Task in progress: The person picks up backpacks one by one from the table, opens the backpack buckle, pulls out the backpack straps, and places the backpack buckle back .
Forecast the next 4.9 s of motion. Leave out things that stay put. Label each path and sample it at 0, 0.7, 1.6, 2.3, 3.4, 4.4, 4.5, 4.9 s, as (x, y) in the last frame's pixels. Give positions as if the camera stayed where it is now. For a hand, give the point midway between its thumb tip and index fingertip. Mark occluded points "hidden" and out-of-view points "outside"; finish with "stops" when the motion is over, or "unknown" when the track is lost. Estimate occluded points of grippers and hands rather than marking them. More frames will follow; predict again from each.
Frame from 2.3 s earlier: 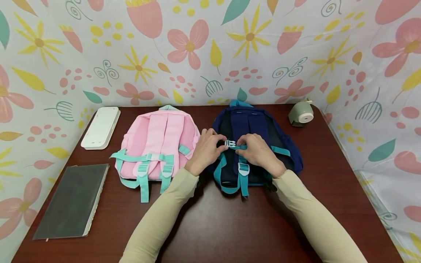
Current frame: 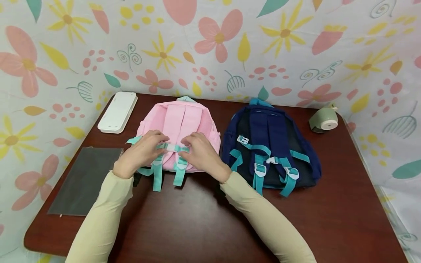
right hand: (187, 149) (180, 149) (181, 150) (181, 150) (175, 148) (172, 146) stops

